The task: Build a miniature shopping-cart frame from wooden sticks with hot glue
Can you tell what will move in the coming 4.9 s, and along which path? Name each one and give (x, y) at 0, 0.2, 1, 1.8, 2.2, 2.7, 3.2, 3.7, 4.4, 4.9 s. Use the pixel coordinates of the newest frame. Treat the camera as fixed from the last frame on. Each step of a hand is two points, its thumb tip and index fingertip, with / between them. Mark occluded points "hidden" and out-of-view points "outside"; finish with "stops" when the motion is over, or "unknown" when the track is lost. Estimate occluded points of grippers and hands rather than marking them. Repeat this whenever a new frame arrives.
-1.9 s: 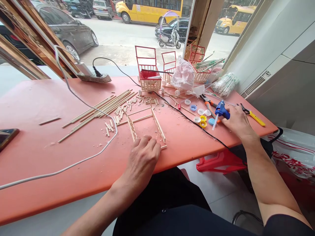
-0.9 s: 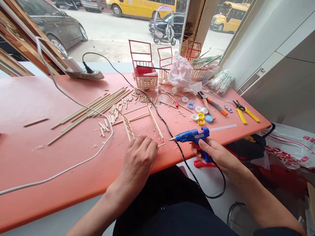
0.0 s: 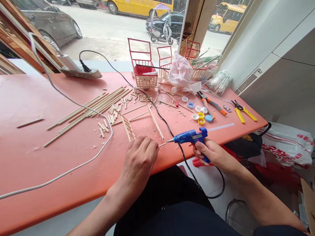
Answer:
blue hot glue gun: (192, 137) (192, 137) (192, 137) (193, 138) (192, 137) (193, 138) (194, 138) (194, 138) (195, 141) (195, 143)
right hand: (195, 142)/(196, 150) (195, 143)/(200, 152) (195, 142)/(200, 151) (195, 144)/(201, 152) (194, 142)/(200, 150) (195, 144)/(199, 151) (194, 143)/(196, 150) (194, 145)/(198, 151) (196, 147)/(198, 155) (194, 151)/(188, 152)

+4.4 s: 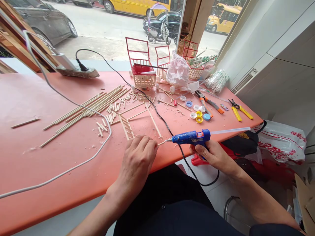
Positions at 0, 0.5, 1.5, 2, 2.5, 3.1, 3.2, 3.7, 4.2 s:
blue hot glue gun: (193, 138) (193, 141) (216, 104) (212, 106) stops
right hand: (194, 145)/(197, 152) (192, 148)/(186, 150) (216, 109)/(220, 102) (214, 111)/(216, 103) (157, 135)/(152, 133) (159, 129)/(165, 133) stops

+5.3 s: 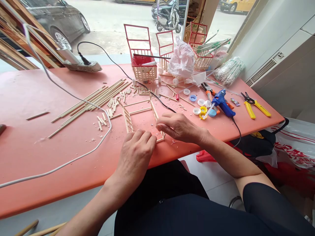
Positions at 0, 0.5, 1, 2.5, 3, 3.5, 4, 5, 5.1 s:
wooden stick cart frame: (143, 119) (143, 119) (142, 121) (142, 124) (143, 123) (142, 123) (139, 115) (140, 110) (140, 109)
left hand: (151, 140)/(152, 146) (151, 140)/(153, 145) (138, 141)/(148, 136) (135, 148)/(133, 150) (134, 147)/(136, 148) (132, 146)/(135, 148) (127, 137)/(131, 141) (123, 128)/(125, 138) (122, 128)/(124, 138)
right hand: (156, 127)/(163, 132) (156, 127)/(163, 132) (155, 129)/(161, 133) (155, 133)/(159, 117) (155, 131)/(157, 124) (157, 131)/(161, 128) (154, 125)/(159, 124) (154, 119)/(158, 118) (155, 118)/(158, 119)

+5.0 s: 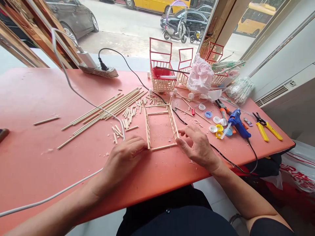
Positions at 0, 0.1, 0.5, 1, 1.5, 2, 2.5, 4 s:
left hand: (142, 145)/(144, 156) (141, 146)/(143, 157) (140, 147)/(144, 157) (142, 145)/(144, 156) (148, 145)/(145, 156) (147, 145)/(144, 157) (150, 145)/(146, 155) (150, 144)/(148, 153)

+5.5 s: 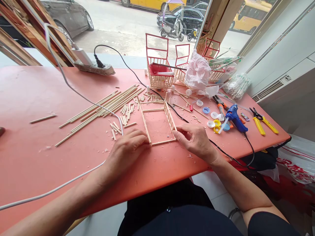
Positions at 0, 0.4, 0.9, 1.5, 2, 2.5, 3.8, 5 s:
right hand: (174, 132)/(173, 137) (174, 132)/(173, 136) (174, 131)/(174, 137) (173, 133)/(172, 134) (172, 133)/(172, 134) (172, 134)/(172, 136) (171, 135)/(172, 136) (172, 140)/(169, 131)

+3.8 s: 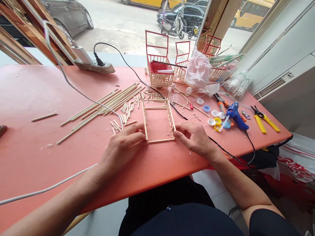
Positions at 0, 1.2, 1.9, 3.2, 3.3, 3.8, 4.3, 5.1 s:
right hand: (171, 132)/(173, 134) (173, 138)/(169, 129) stops

